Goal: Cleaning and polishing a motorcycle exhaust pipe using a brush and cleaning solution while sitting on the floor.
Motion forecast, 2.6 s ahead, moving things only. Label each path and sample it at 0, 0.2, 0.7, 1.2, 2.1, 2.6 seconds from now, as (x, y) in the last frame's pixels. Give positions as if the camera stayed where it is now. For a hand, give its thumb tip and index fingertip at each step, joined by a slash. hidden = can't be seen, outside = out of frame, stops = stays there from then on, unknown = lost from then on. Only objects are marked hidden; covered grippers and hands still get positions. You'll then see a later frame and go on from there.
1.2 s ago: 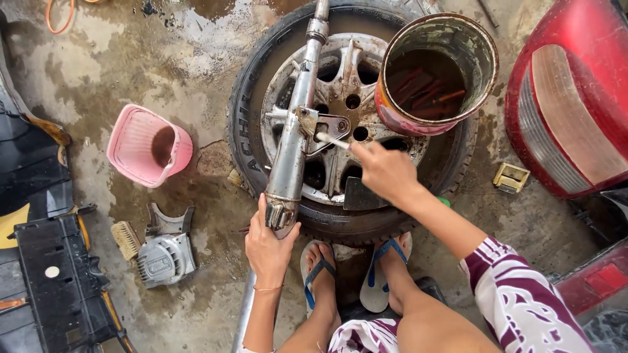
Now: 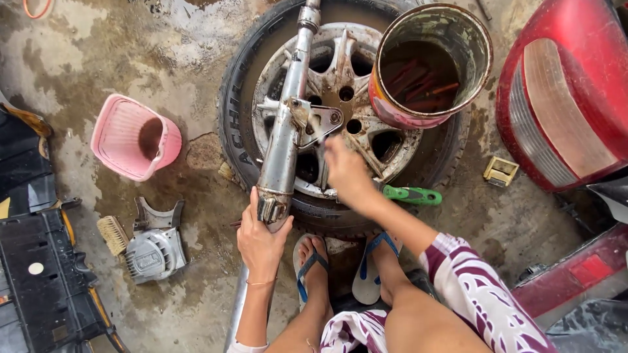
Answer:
chrome motorcycle exhaust pipe: (284, 143) (285, 144) (286, 142) (283, 141) (306, 147) (298, 145)
purple and white toothbrush: (323, 140) (319, 151) (361, 149) (443, 60) (424, 67) (340, 151)
left hand: (294, 220)/(253, 189) (292, 221)/(253, 187) (292, 219)/(255, 186) (286, 218)/(251, 197) (297, 226)/(265, 209) (297, 220)/(261, 197)
right hand: (327, 155)/(324, 147) (324, 169)/(322, 163) (365, 167)/(365, 158) (461, 69)/(477, 58) (445, 80)/(450, 62) (356, 172)/(354, 157)

